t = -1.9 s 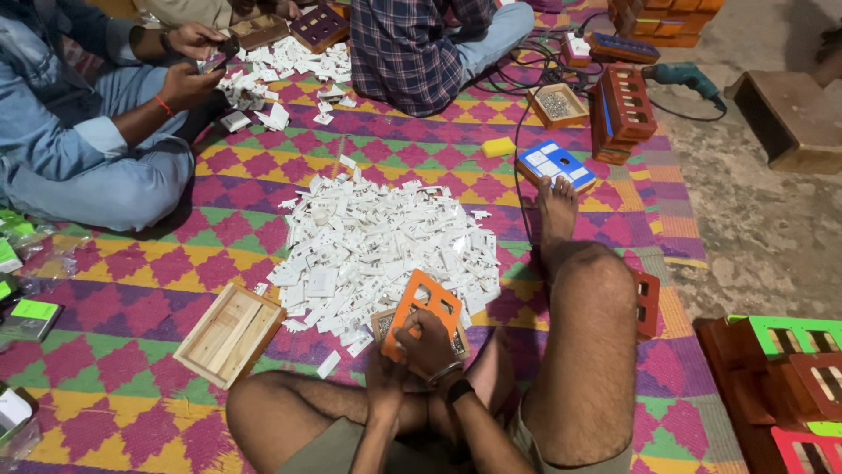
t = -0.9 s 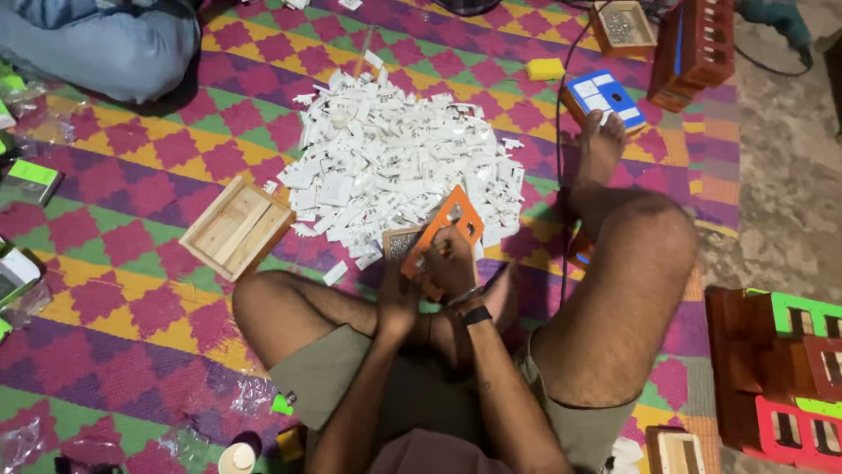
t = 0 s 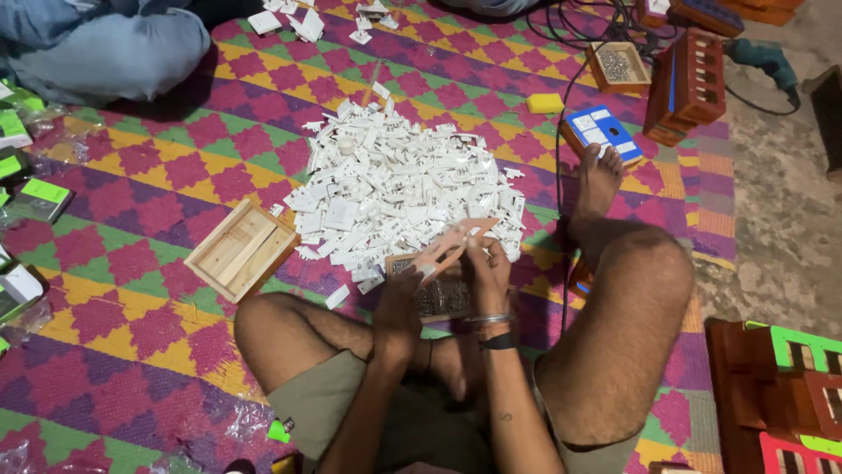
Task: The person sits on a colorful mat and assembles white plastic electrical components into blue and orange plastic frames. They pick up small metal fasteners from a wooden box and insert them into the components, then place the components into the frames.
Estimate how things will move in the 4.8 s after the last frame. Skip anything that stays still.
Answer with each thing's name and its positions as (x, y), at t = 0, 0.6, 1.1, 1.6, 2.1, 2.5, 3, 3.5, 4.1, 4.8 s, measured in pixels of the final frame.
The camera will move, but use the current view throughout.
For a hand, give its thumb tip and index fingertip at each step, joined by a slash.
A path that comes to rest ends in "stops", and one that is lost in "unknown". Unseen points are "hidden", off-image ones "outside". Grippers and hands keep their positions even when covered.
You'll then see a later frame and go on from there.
orange plastic switch plate: (447, 249) (414, 236) (326, 240) (364, 244) (397, 245) (399, 246) (424, 261) (375, 248) (384, 253) (395, 253)
white switch module: hidden hidden hidden (473, 203) (467, 219) (455, 235) (424, 279) (386, 265) (395, 267) (404, 269)
left hand: (408, 293)/(417, 277) (367, 258)/(380, 242) (294, 277)/(316, 251) (333, 267)/(349, 249) (360, 264)/(379, 246) (365, 259)/(384, 246) (390, 264)/(405, 255) (343, 261)/(357, 250) (351, 259)/(366, 249) (497, 202)/(509, 199)
right hand: (472, 243)/(470, 243) (443, 257)/(448, 244) (495, 214)/(496, 217) (470, 204)/(484, 198) (473, 240)/(475, 224) (471, 245)/(470, 232) (428, 273)/(425, 258) (487, 231)/(491, 225) (469, 227)/(474, 235) (463, 192)/(472, 186)

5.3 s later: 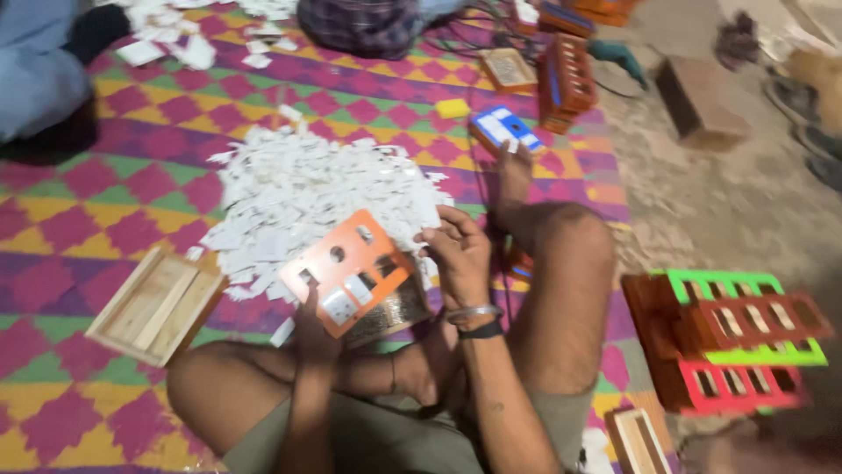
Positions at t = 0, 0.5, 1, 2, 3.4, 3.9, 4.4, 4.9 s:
orange plastic switch plate: (346, 271) (345, 269) (348, 270) (325, 269) (325, 271) (344, 270) stops
white switch module: (357, 288) (359, 288) (360, 287) (338, 282) (339, 284) (355, 286) stops
white switch module: (429, 216) (384, 262) (371, 278) (347, 275) (348, 276) (364, 278) stops
left hand: (318, 278)/(330, 263) (310, 287)/(322, 268) (311, 286)/(327, 267) (286, 296)/(299, 278) (292, 282)/(306, 266) (312, 281)/(325, 266) (309, 283)/(321, 269) (308, 283)/(317, 270)
right hand: (425, 233)/(433, 208) (399, 269)/(395, 262) (381, 284)/(387, 277) (369, 300)/(366, 298) (421, 281)/(389, 278) (377, 286)/(378, 282) (375, 286)/(377, 285) (378, 284)/(387, 292)

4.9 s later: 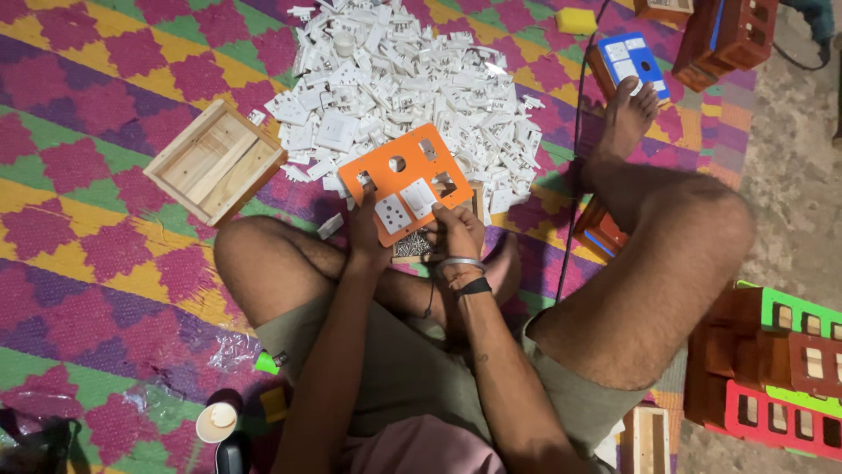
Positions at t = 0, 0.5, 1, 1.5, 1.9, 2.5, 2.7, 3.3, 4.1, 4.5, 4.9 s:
orange plastic switch plate: (405, 183) (402, 186) (404, 188) (408, 187) (407, 183) (383, 176) (383, 177) (393, 177) (402, 181) stops
white switch module: (413, 201) (409, 203) (409, 203) (415, 203) (414, 198) (394, 191) (394, 191) (403, 195) (410, 199) stops
white switch module: (425, 195) (421, 196) (421, 197) (427, 197) (426, 192) (405, 185) (405, 184) (414, 188) (421, 193) stops
left hand: (367, 184)/(378, 172) (366, 185)/(371, 175) (369, 185)/(371, 174) (372, 186)/(377, 175) (368, 181)/(372, 172) (347, 178)/(358, 169) (348, 179)/(359, 170) (360, 182)/(367, 172) (369, 186)/(378, 177) (365, 186)/(372, 175) (369, 188)/(369, 178)
right hand: (437, 207)/(444, 217) (435, 203)/(441, 219) (431, 202)/(438, 218) (437, 198)/(447, 217) (425, 206)/(434, 209) (423, 223)/(420, 220) (428, 213)/(428, 204) (427, 203)/(423, 206) (422, 212)/(423, 211) (422, 211)/(425, 221) (426, 204)/(426, 222)

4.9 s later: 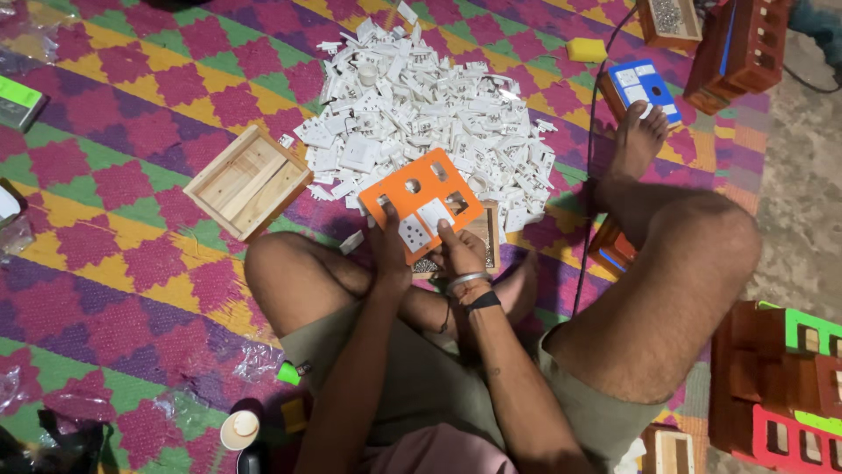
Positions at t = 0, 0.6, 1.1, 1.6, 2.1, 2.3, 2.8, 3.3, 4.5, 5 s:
orange plastic switch plate: (421, 204) (420, 208) (419, 210) (417, 209) (416, 209) (421, 212) (416, 209) (418, 207) (422, 206) (390, 196)
white switch module: (429, 219) (429, 221) (430, 221) (426, 221) (427, 221) (430, 224) (427, 221) (429, 222) (431, 220) (401, 209)
white switch module: (439, 212) (440, 215) (441, 215) (437, 215) (437, 214) (441, 218) (438, 215) (439, 215) (441, 214) (411, 202)
left hand: (388, 207)/(389, 197) (387, 210)/(390, 202) (389, 211)/(394, 205) (385, 211)/(390, 204) (387, 211)/(392, 205) (390, 211)/(396, 206) (387, 211)/(397, 206) (388, 212)/(401, 211) (389, 208)/(395, 201) (361, 203)/(369, 195)

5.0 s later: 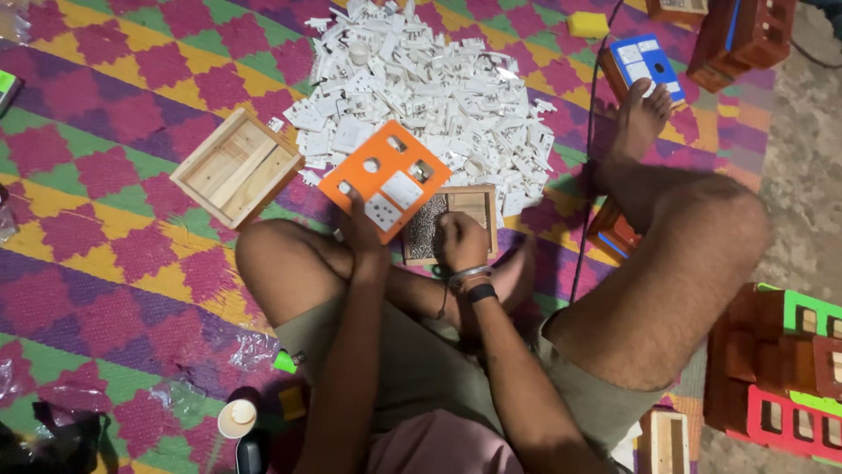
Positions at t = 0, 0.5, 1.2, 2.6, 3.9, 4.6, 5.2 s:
orange plastic switch plate: (384, 180) (387, 183) (423, 192) (442, 206) (442, 205) (445, 213) (441, 212)
white switch module: (396, 194) (400, 196) (432, 210) (445, 225) stops
white switch module: (407, 187) (410, 189) (444, 205) (454, 222) (455, 222) (457, 230) (454, 230)
left hand: (355, 188)/(362, 180) (352, 190)/(360, 182) (391, 191)/(395, 187) (413, 196)/(423, 196) (409, 195)/(414, 188) (416, 201)/(423, 200) (412, 199)/(415, 192)
right hand: (442, 218)/(440, 218) (431, 223)/(433, 223) (469, 194)/(466, 194) (462, 209)/(462, 210) (461, 197)/(499, 188) (453, 206)/(461, 206) (453, 204)/(461, 203)

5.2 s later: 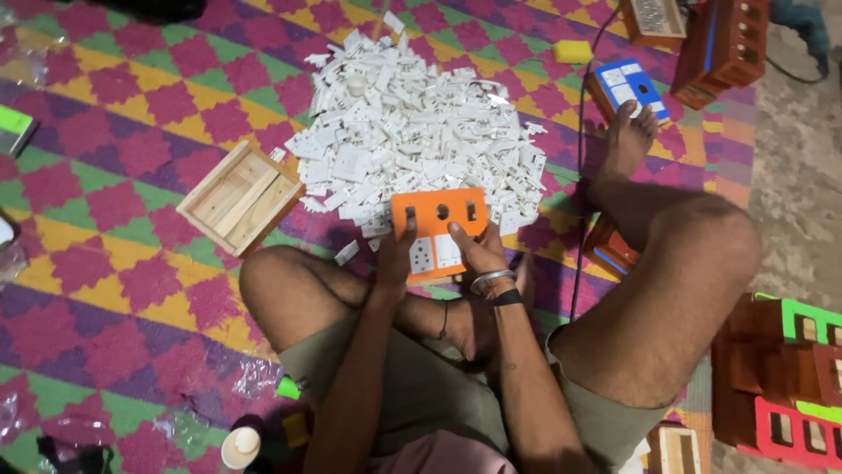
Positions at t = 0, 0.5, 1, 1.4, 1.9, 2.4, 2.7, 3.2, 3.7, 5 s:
orange plastic switch plate: (439, 233) (438, 234) (412, 219) (394, 209) (399, 211) (440, 229) (443, 231) (445, 236) (431, 234) (425, 235)
white switch module: (442, 252) (441, 251) (418, 235) (403, 223) (407, 225) (440, 247) (443, 249) (445, 254) (429, 251) (427, 255)
white switch module: (453, 250) (452, 249) (430, 230) (415, 217) (417, 219) (450, 245) (453, 249) (456, 253) (441, 250) (439, 253)
left hand: (411, 221)/(414, 214) (409, 220)/(416, 220) (380, 211)/(381, 206) (361, 210)/(370, 203) (367, 210)/(372, 204) (409, 217)/(418, 218) (416, 221)/(424, 222) (416, 223)/(422, 221) (423, 230)/(392, 218) (425, 241)/(386, 220)
right hand: (452, 225)/(459, 224) (451, 233)/(460, 217) (481, 210)/(480, 208) (431, 255)/(438, 248) (448, 239)/(444, 235) (450, 235)/(446, 231) (449, 233)/(450, 236) (446, 237)/(460, 236) (458, 226)/(461, 229) (444, 234)/(459, 227)

